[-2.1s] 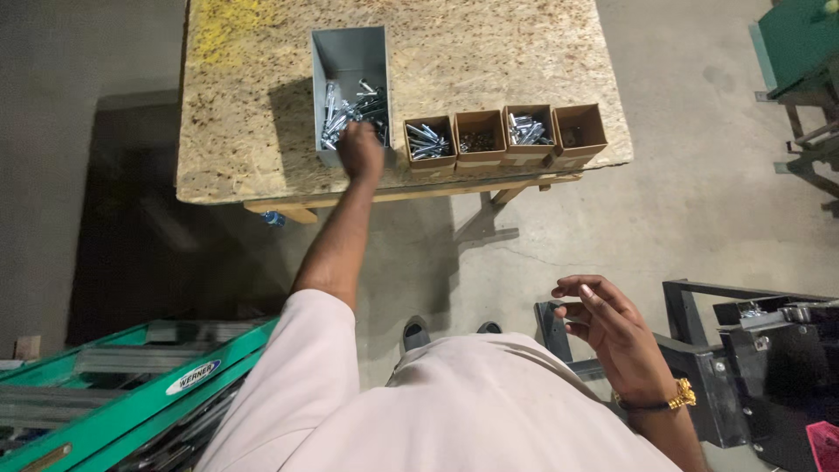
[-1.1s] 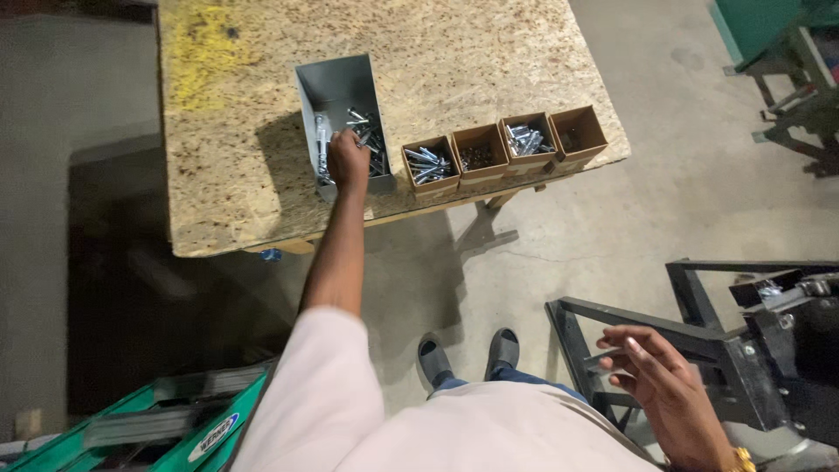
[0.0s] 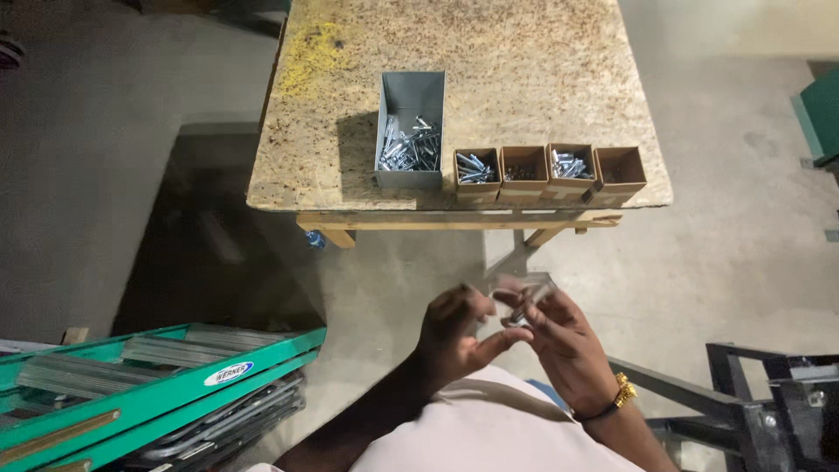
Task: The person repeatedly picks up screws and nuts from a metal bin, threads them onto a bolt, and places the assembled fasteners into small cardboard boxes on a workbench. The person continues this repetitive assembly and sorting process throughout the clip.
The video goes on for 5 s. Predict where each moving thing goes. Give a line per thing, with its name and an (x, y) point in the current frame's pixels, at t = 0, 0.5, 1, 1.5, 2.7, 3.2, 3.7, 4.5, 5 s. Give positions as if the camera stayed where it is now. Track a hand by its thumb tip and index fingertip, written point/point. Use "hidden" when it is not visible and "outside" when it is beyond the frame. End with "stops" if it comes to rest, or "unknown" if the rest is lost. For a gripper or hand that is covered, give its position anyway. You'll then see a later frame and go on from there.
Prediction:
silver anchor bolt: (527, 303) (567, 334) (550, 376) (558, 378) (550, 375) (541, 374) (545, 376) (560, 381) (561, 376)
small steel nut: hidden (529, 331) (542, 374) (550, 376) (541, 373) (532, 371) (534, 373) (551, 380) (554, 374)
steel washer: hidden (535, 332) (545, 355) (555, 379) (546, 374) (537, 373) (540, 373) (558, 381) (559, 375)
silver anchor sleeve: (528, 302) (569, 334) hidden hidden hidden hidden hidden hidden hidden
left hand: (527, 339)/(487, 319) (538, 346)/(526, 336) (543, 380)/(539, 380) (549, 383)/(547, 379) (538, 387)/(538, 376) (535, 385)/(526, 378) (546, 384)/(523, 381) (552, 392)/(554, 378) (572, 387)/(557, 377)
right hand: (528, 312)/(523, 309) (549, 345)/(548, 329) (552, 378)/(549, 374) (561, 378)/(556, 370) (552, 376)/(548, 364) (541, 376)/(538, 365) (545, 381)/(543, 372) (562, 381)/(549, 366) (566, 377)/(548, 362)

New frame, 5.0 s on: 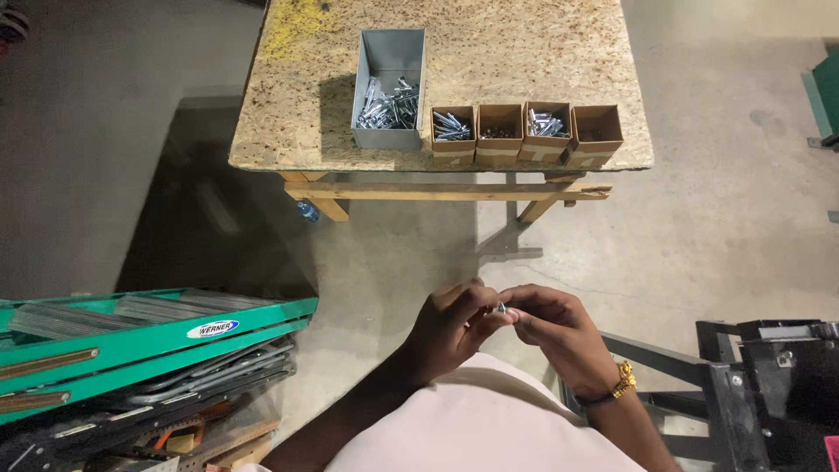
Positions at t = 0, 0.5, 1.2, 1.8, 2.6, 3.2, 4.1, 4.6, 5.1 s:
silver anchor bolt: (503, 309) (497, 303) (506, 299) (513, 295) (557, 265) (541, 240) (637, 248) (690, 253) (708, 254)
small steel nut: (497, 308) (492, 303) hidden hidden (482, 152) hidden hidden hidden hidden
steel washer: (502, 308) hidden hidden (512, 294) (556, 265) (540, 239) hidden hidden hidden
left hand: (509, 316)/(495, 306) (511, 312)/(481, 304) (497, 296)/(457, 309) (451, 274)/(442, 284) (488, 159)/(477, 150) (511, 260)/(531, 215) (609, 237)/(621, 226) (591, 173)/(589, 163) (684, 221)/(688, 204)
right hand: (511, 313)/(496, 301) (509, 312)/(496, 299) (492, 315)/(481, 308) (523, 299)/(509, 285) (567, 274)/(559, 257) (548, 247)/(544, 234) (612, 251)/(603, 236) (702, 259)/(686, 243) (714, 245)/(693, 235)

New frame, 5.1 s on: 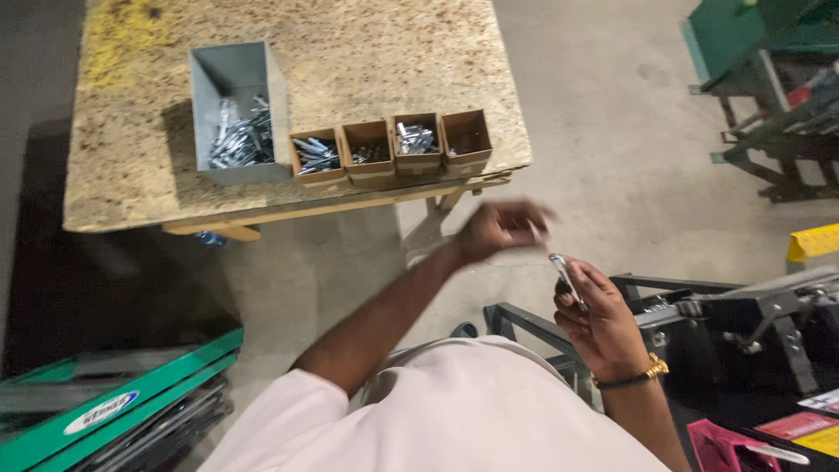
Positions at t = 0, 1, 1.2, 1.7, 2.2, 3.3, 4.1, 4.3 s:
silver anchor bolt: (566, 278) (546, 269) (533, 270) (407, 267) (322, 163) hidden hidden hidden
silver anchor sleeve: (565, 275) (401, 130) hidden hidden hidden hidden hidden hidden
silver anchor bolt: hidden hidden hidden hidden hidden hidden (247, 138) (302, 254)
left hand: (547, 240)/(548, 223) (419, 149)/(417, 151) (453, 161)/(438, 151) (402, 271)/(399, 261) (316, 167)/(313, 163) (268, 152)/(253, 139) (246, 136)/(251, 143) (301, 251)/(304, 234)
right hand: (570, 269)/(553, 258) (551, 276)/(550, 279) (538, 279)/(540, 277) (413, 269)/(410, 269) (417, 268)/(413, 257) (445, 333)/(440, 325) (419, 315)/(414, 307) (374, 302)/(368, 291)

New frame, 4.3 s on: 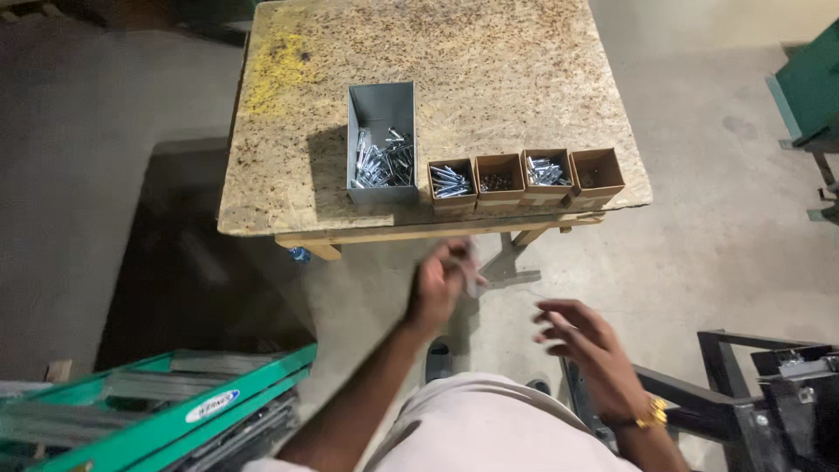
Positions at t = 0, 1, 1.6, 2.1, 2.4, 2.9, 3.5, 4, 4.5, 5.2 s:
silver anchor bolt: (468, 269) (635, 345) (611, 334) (581, 339) hidden hidden hidden (589, 351) (581, 357) (580, 369)
small steel nut: hidden (660, 324) (606, 332) hidden hidden hidden hidden hidden (577, 357) (576, 371)
steel washer: hidden (656, 326) (611, 332) hidden hidden hidden hidden hidden hidden hidden
silver anchor sleeve: (468, 269) (632, 347) hidden hidden hidden hidden hidden hidden hidden hidden
left hand: (466, 266)/(473, 250) (627, 381)/(609, 370) (623, 358)/(626, 343) (598, 349)/(578, 340) (601, 358)/(594, 352) (615, 354)/(583, 358) (605, 368)/(574, 372) (601, 363)/(595, 354) (612, 371)/(579, 362) (619, 369)/(583, 371)
right hand: (552, 318)/(536, 308) (638, 333)/(624, 317) (607, 324)/(596, 347) (584, 339)/(581, 350) (589, 342)/(583, 351) (587, 355)/(582, 358) (591, 357)/(578, 361) (591, 349)/(580, 350) (591, 358)/(582, 362) (594, 366)/(590, 372)

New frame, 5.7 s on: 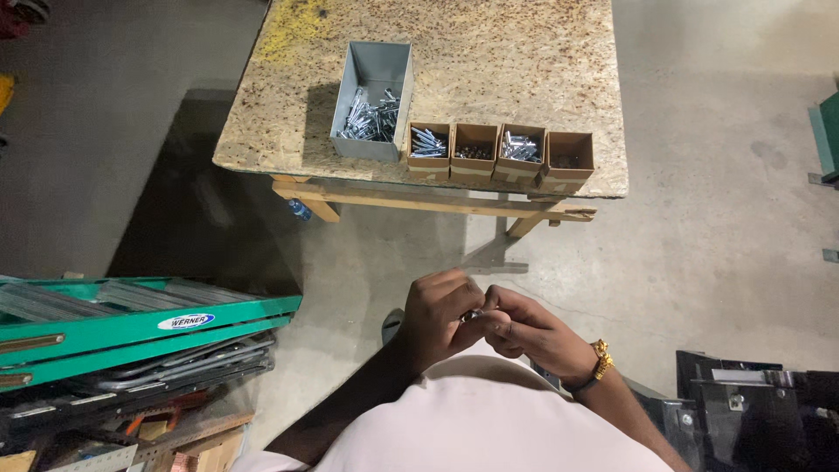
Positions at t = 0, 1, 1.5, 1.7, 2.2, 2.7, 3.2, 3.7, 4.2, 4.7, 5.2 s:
silver anchor bolt: (472, 315) hidden hidden hidden (501, 291) (499, 299) (558, 316) (603, 317) (622, 326) (664, 353) (631, 329)
small steel nut: (468, 316) hidden hidden hidden (497, 290) (479, 207) (469, 162) hidden hidden hidden hidden
steel washer: hidden hidden hidden hidden (500, 293) (496, 299) (554, 315) (594, 315) (561, 220) (559, 159) hidden
silver anchor sleeve: hidden hidden hidden hidden hidden hidden hidden (609, 321) (623, 328) (664, 353) (608, 282)
left hand: (506, 315)/(484, 310) (515, 287)/(478, 313) (500, 281)/(490, 301) (504, 285)/(488, 279) (493, 294)/(498, 289) (481, 282)/(478, 299) (473, 164)/(467, 164) (572, 311)/(597, 271) (572, 238)/(572, 220) (607, 207)/(610, 181) (595, 272)/(598, 261)
right hand: (491, 320)/(485, 320) (496, 318)/(482, 313) (514, 294)/(499, 290) (514, 294)/(500, 292) (510, 295)/(498, 291) (507, 299)/(496, 298) (563, 315)/(541, 317) (603, 322)/(584, 313) (621, 315)/(613, 318) (673, 355)/(661, 342) (634, 313)/(616, 308)

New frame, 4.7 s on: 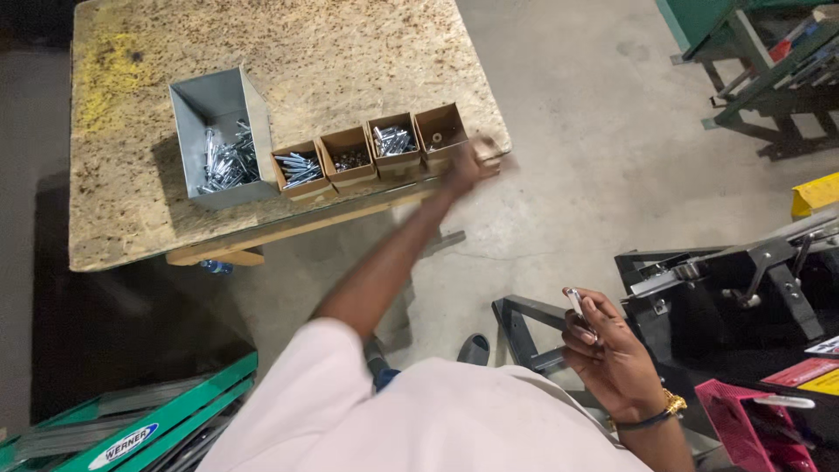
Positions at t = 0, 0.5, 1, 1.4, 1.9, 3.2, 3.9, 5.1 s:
silver anchor bolt: (577, 305) (542, 294) (555, 283) (497, 280) (325, 188) hidden hidden hidden
silver anchor sleeve: (577, 305) (503, 263) (380, 135) hidden hidden hidden hidden hidden
silver anchor bolt with sleeve and nut: hidden hidden hidden hidden hidden hidden (217, 182) (415, 295)
left hand: (498, 169)/(490, 143) (489, 257)/(487, 246) (389, 144)/(385, 145) (481, 287)/(491, 266) (313, 190)/(313, 189) (244, 172)/(246, 173) (246, 196)/(234, 176) (403, 340)/(381, 328)
right hand: (584, 304)/(571, 296) (540, 278)/(525, 278) (558, 272)/(553, 277) (499, 278)/(492, 270) (426, 263)/(432, 244) (373, 291)/(369, 290) (327, 276)/(329, 270) (432, 282)/(423, 277)

